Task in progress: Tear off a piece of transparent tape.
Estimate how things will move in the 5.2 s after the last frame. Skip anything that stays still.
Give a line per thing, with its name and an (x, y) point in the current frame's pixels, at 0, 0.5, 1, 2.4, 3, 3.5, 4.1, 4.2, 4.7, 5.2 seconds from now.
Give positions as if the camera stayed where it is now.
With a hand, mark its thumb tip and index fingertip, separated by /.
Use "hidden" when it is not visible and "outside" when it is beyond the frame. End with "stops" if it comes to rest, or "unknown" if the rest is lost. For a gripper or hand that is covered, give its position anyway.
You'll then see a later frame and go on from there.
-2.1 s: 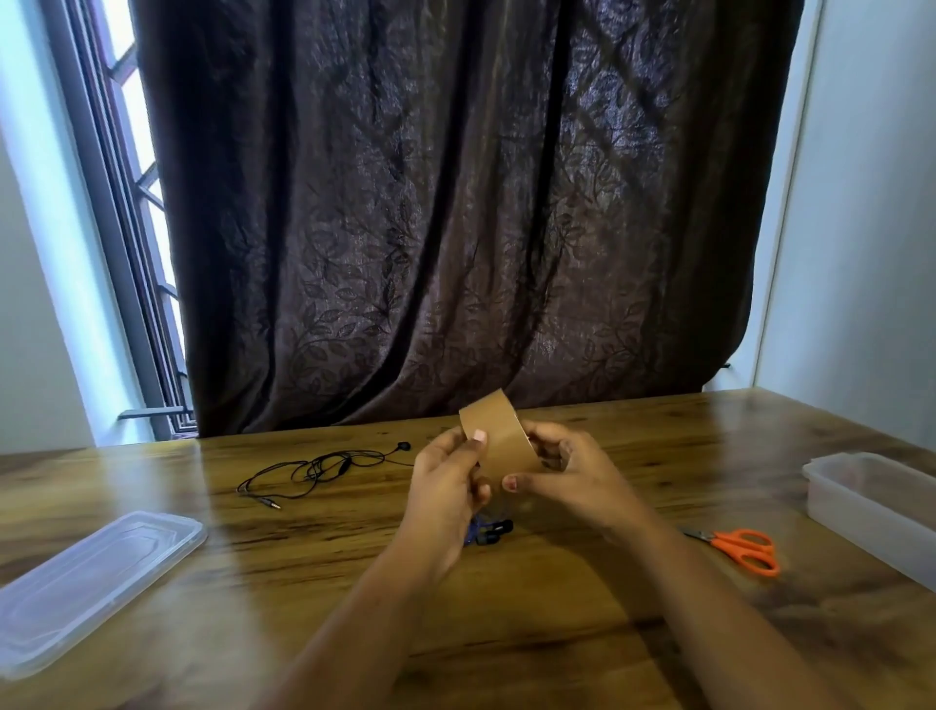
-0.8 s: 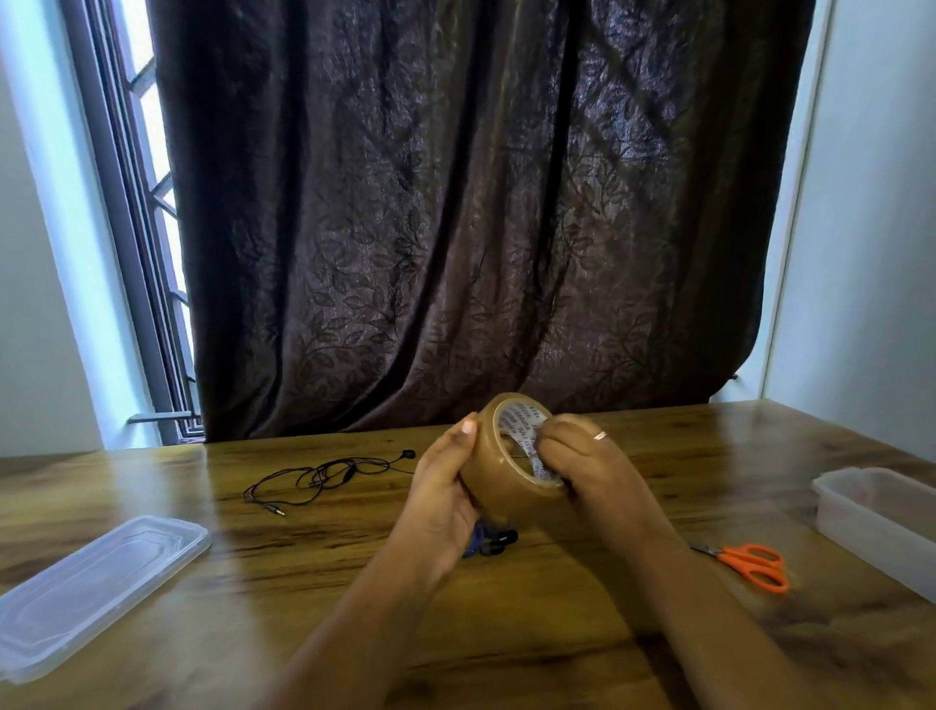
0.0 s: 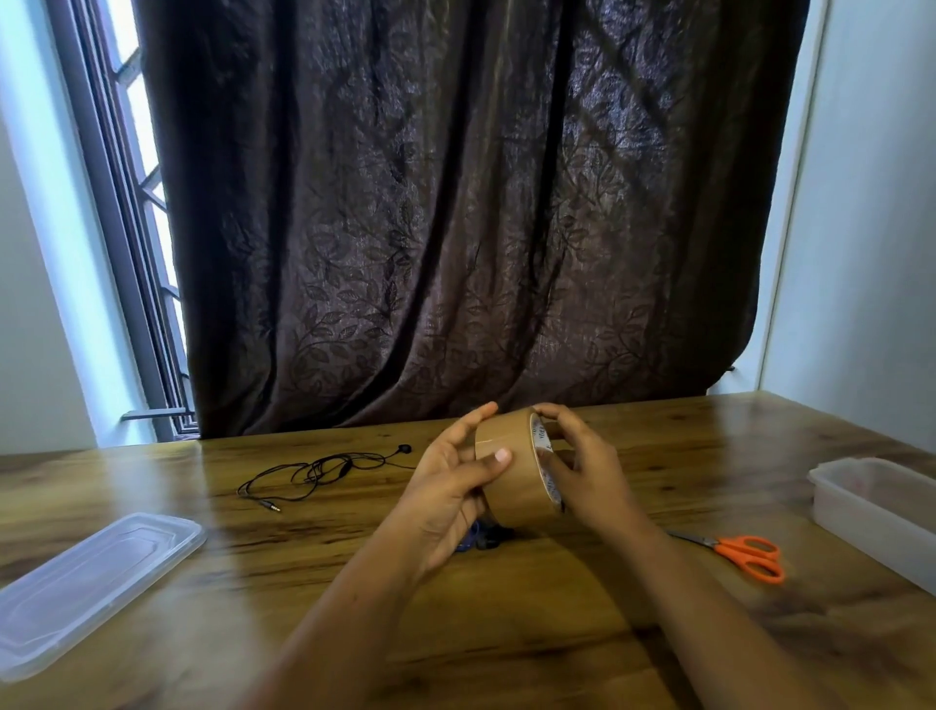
brown tape roll: (518, 466) (519, 474) (534, 473) (547, 474) (551, 474) (541, 484) (544, 487) (545, 486) (524, 488) (540, 476)
left hand: (511, 456)/(502, 406) (507, 449)/(516, 422) (539, 496)/(523, 415) (550, 521)/(541, 428) (544, 501)/(533, 465) (531, 479)/(550, 474) (532, 482)/(557, 467) (533, 497)/(560, 464) (526, 462)/(540, 471) (541, 494)/(548, 465)
right hand: (536, 445)/(529, 403) (545, 433)/(532, 413) (553, 432)/(540, 410) (561, 440)/(548, 413) (564, 435)/(550, 413) (555, 445)/(548, 427) (560, 439)/(551, 422) (565, 442)/(551, 430) (539, 455)/(530, 434) (562, 440)/(547, 420)

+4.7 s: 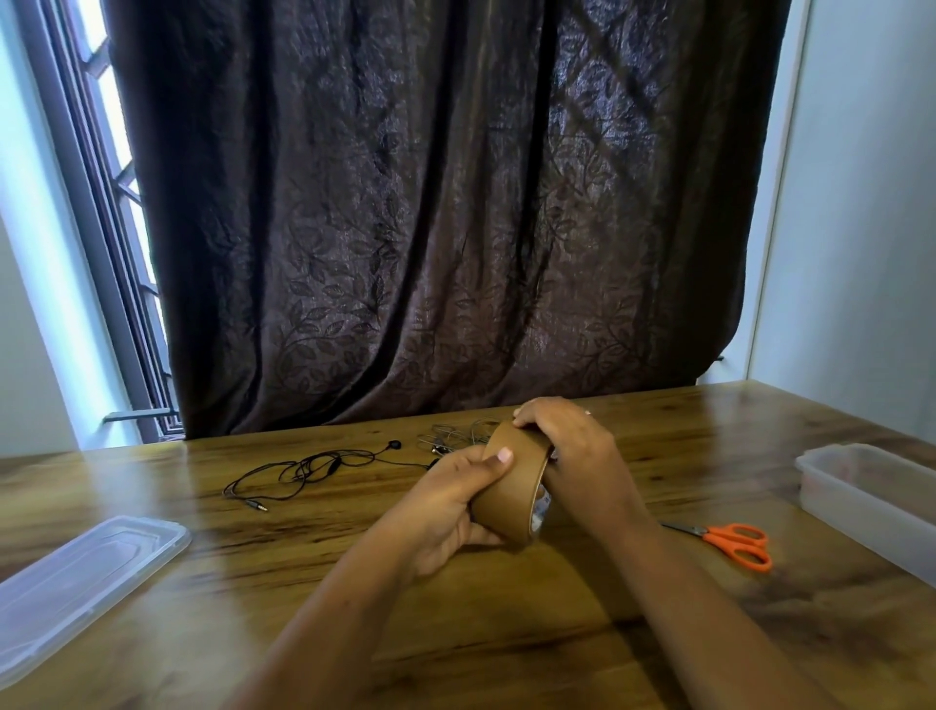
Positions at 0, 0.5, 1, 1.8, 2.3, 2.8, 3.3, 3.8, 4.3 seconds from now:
brown tape roll: (512, 482) (529, 469) (508, 470) (521, 450) (494, 454) (493, 447) (485, 448) stops
left hand: (513, 455)/(529, 464) (529, 487)/(536, 458) (502, 442)/(520, 449) (515, 474)/(521, 438) (490, 437)/(503, 429) (484, 460)/(497, 428) (475, 447)/(494, 432) (470, 452)/(493, 429) (468, 444)/(491, 426)
right hand: (527, 448)/(517, 427) (550, 432)/(535, 412) (515, 448)/(504, 406) (551, 417)/(556, 409) (530, 427)/(554, 447) (512, 416)/(489, 425) (493, 427)/(473, 425) stops

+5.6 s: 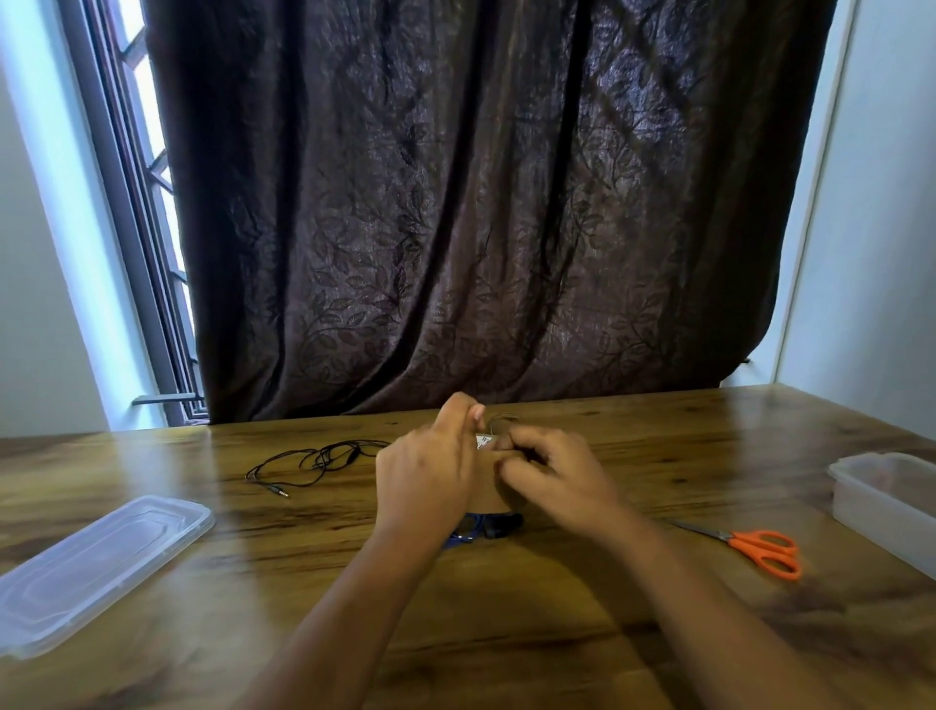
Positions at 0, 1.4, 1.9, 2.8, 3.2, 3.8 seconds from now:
brown tape roll: (490, 471) (492, 476) (492, 475) (483, 458) (489, 475) (492, 491)
left hand: (471, 406)/(470, 421) (474, 407)/(473, 427) (471, 406)/(472, 424) (440, 375)/(450, 415) (460, 386)/(470, 424) (468, 396)/(475, 439)
right hand: (497, 459)/(493, 473) (504, 456)/(488, 468) (492, 454)/(494, 472) (474, 495)/(458, 419) (467, 513)/(465, 431) (464, 514)/(467, 445)

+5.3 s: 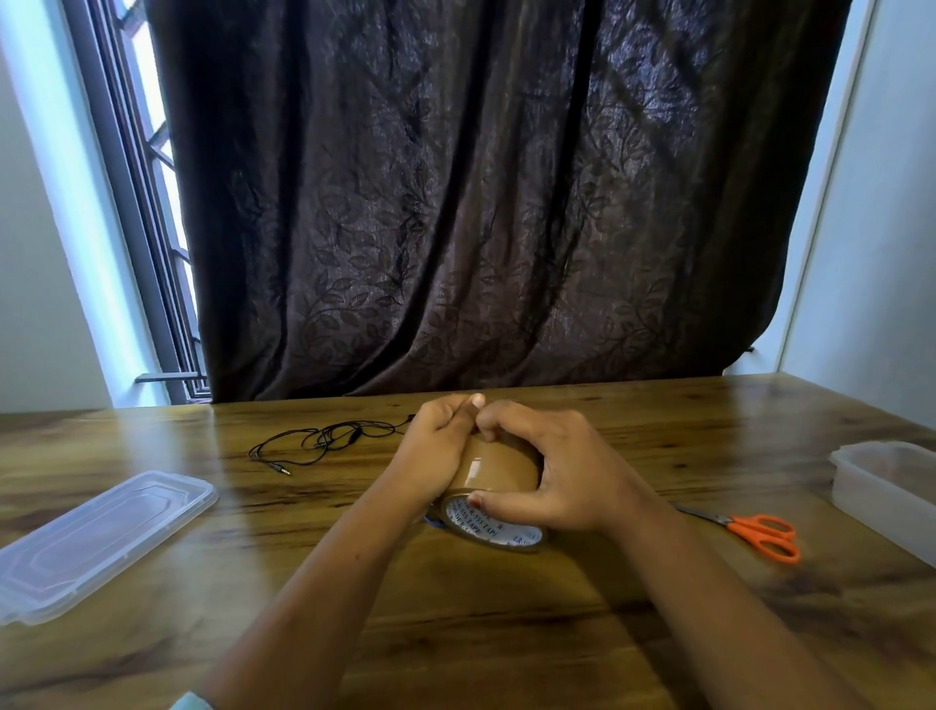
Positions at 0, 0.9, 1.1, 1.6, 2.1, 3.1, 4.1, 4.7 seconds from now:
brown tape roll: (494, 487) (498, 496) (499, 497) (497, 496) (498, 496) (509, 506) (519, 510) (518, 498)
left hand: (480, 393)/(496, 429) (484, 408)/(507, 437) (486, 406)/(507, 437) (486, 402)/(507, 442) (484, 402)/(504, 441) (497, 410)/(514, 439) (499, 419)/(519, 446) (492, 401)/(510, 451)
right hand: (470, 496)/(479, 443) (473, 502)/(492, 449) (472, 502)/(491, 449) (470, 500)/(504, 454) (470, 500)/(498, 449) (492, 453)/(487, 438) (505, 426)/(502, 441) (565, 388)/(556, 405)

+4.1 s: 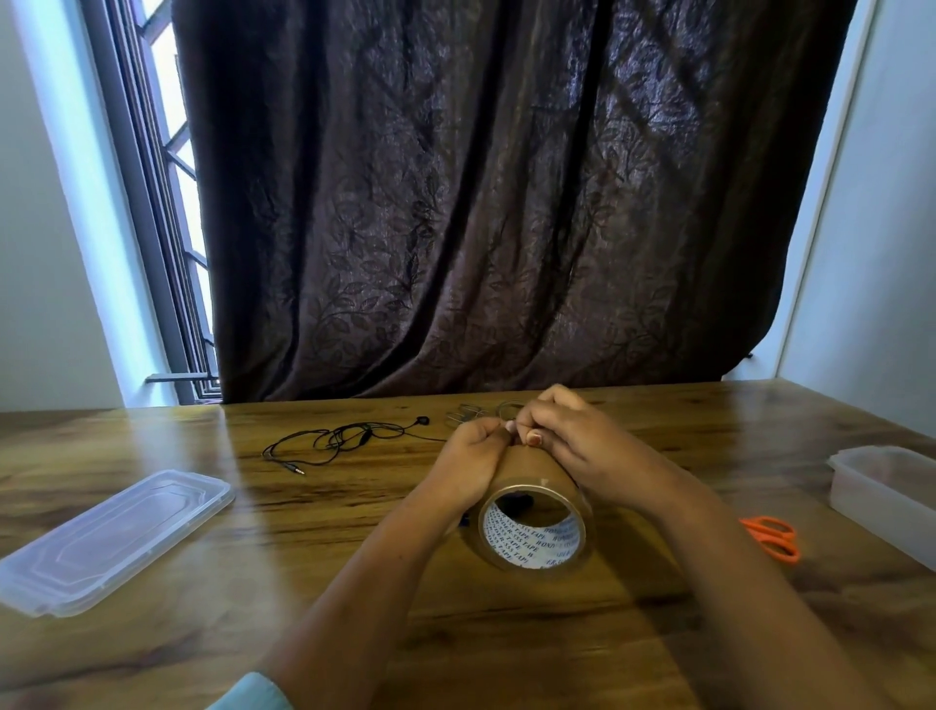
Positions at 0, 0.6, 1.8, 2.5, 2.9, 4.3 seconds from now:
brown tape roll: (532, 509) (533, 498) (593, 453) (653, 421) (619, 434) (624, 433)
small piece of brown tape: hidden (564, 421) (684, 410) (709, 395) (691, 423) (624, 445)
left hand: (511, 422)/(531, 448) (506, 404)/(523, 452) (549, 407)/(559, 434) (637, 416)/(627, 417) (618, 442)/(611, 429) (626, 463)/(622, 463)
right hand: (519, 428)/(517, 443) (577, 392)/(568, 408) (709, 389)/(701, 383) (729, 395)/(719, 375) (703, 428)/(686, 405) (685, 447)/(684, 418)

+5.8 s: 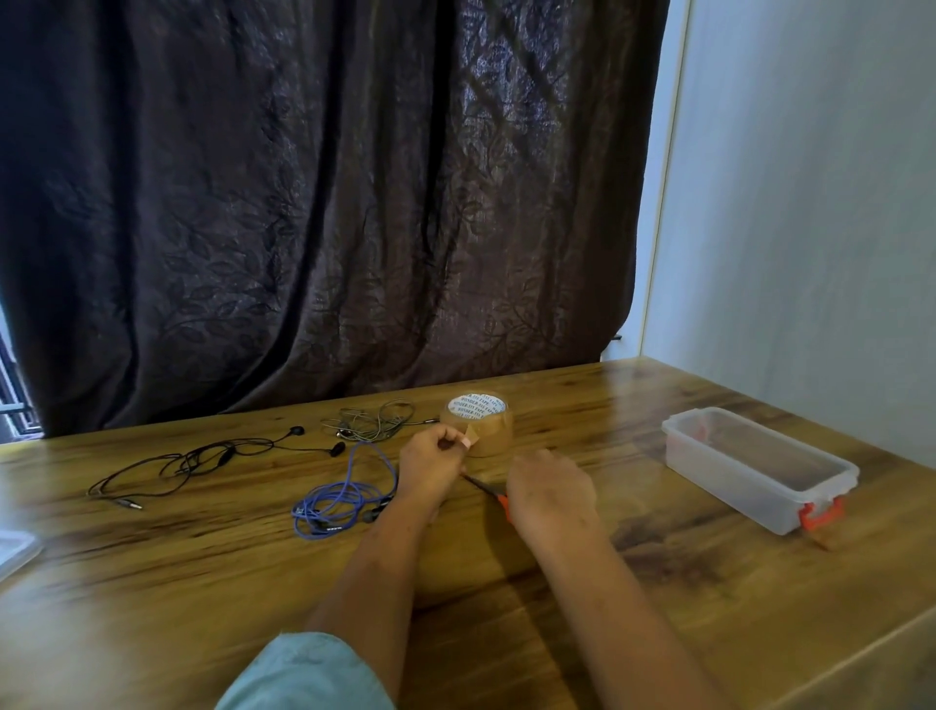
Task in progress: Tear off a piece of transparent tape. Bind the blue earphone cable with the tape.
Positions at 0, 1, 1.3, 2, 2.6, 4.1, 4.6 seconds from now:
orange-handled scissors: (500, 499) (511, 465) (497, 466) (498, 466) (497, 470) (487, 504) (507, 501)
small piece of brown tape: (464, 436) (469, 436) (467, 438) (463, 437) (459, 434) (301, 422) (304, 443)
left hand: (468, 437)/(469, 443) (458, 437)/(464, 441) (458, 439)/(464, 441) (455, 437)/(465, 440) (448, 436)/(465, 437) (350, 469)/(310, 425) (326, 511)/(309, 447)
right hand: (524, 481)/(520, 479) (485, 442)/(501, 476) (472, 446)/(492, 476) (474, 447)/(495, 477) (479, 464)/(496, 475) (491, 492)/(483, 487) (368, 464)/(380, 459)

